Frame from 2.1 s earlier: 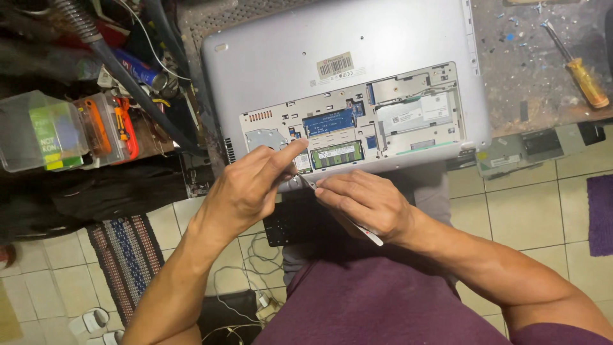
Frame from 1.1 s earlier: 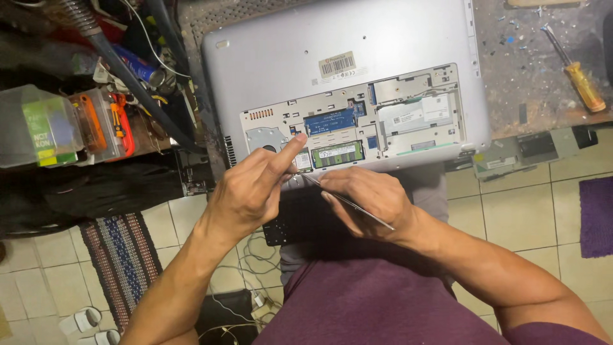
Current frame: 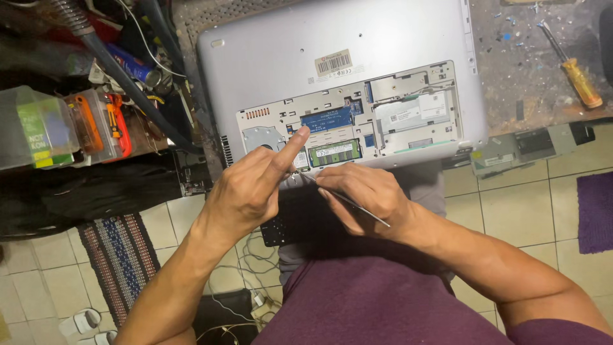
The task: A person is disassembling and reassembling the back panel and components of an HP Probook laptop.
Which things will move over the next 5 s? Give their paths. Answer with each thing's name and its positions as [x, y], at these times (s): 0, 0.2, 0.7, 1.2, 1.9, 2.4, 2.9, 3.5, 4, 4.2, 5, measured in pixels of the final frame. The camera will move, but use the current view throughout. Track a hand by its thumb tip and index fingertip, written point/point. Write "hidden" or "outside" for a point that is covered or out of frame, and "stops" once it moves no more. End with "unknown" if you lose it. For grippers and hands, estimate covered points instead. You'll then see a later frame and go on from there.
red-handled metal tweezers: [347, 200] [346, 201] [359, 194] [363, 194] [350, 208] [352, 201] [362, 193] [353, 196] stops
left hand: [283, 167]/[301, 136] [284, 166]/[302, 135] [291, 169]/[298, 149] [287, 167]/[291, 169] [288, 172]/[291, 173] [290, 173]/[296, 170] stops
right hand: [320, 188]/[318, 185] [319, 190]/[317, 187] [331, 186]/[328, 179] [333, 185]/[332, 178] [323, 192]/[319, 187] [323, 188]/[319, 185] [331, 185]/[326, 178] [327, 188]/[321, 183] [326, 184]/[322, 182] stops

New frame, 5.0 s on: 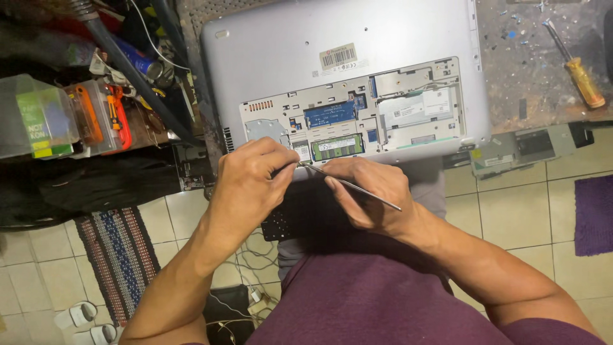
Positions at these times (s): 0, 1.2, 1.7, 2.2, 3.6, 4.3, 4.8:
red-handled metal tweezers: [353, 187] [353, 187] [352, 185] [352, 186] [368, 175] [361, 184] [354, 190]
left hand: [295, 162]/[301, 162] [296, 159]/[301, 158] [296, 160]/[300, 159] [291, 165]/[299, 162] [286, 191]/[298, 165] stops
right hand: [329, 176]/[325, 173] [328, 175]/[324, 174] [328, 175]/[323, 174] [329, 177]/[323, 175] [335, 165]/[334, 158] [331, 176]/[328, 169] [326, 177]/[321, 177]

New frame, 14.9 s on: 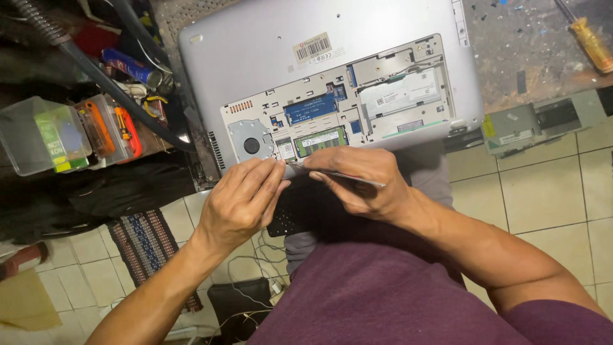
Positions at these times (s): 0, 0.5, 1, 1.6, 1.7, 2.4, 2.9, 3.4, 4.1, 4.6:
left hand: [283, 178]/[284, 166] [283, 178]/[285, 166] [284, 178]/[285, 164] [285, 179]/[287, 165] [286, 178]/[287, 165] [284, 180]/[282, 164] [275, 181]/[275, 169] [276, 180]/[275, 168] [270, 184]/[268, 174] [272, 182]/[271, 170]
right hand: [314, 170]/[305, 173] [313, 170]/[305, 172] [312, 169]/[305, 171] [315, 166]/[309, 168] [315, 167]/[310, 170] [313, 166]/[307, 164] [305, 170]/[299, 166] [300, 170]/[294, 168] [300, 171]/[296, 166] [308, 167]/[304, 162]

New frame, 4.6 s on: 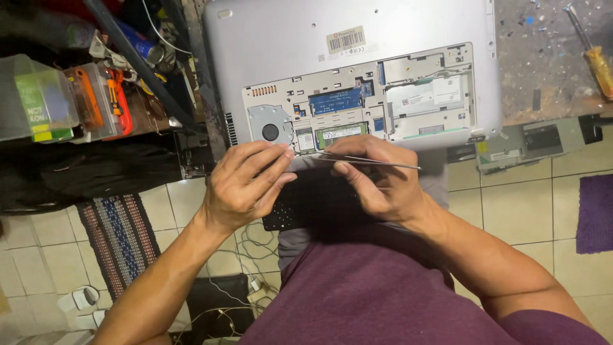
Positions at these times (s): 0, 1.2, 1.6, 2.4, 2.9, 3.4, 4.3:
red-handled metal tweezers: [365, 161] [359, 171] [358, 173] [341, 100] [335, 94] [344, 96] [368, 184]
left hand: [293, 170]/[294, 158] [292, 168]/[299, 157] [296, 170]/[299, 155] [297, 172]/[302, 159] [311, 178]/[305, 157] [310, 179]/[307, 156] [304, 176]/[304, 155]
right hand: [335, 158]/[331, 152] [329, 162]/[320, 167] [329, 163]/[320, 168] [313, 121]/[314, 117] [310, 120]/[315, 112] [324, 123]/[326, 111] [338, 168]/[333, 172]

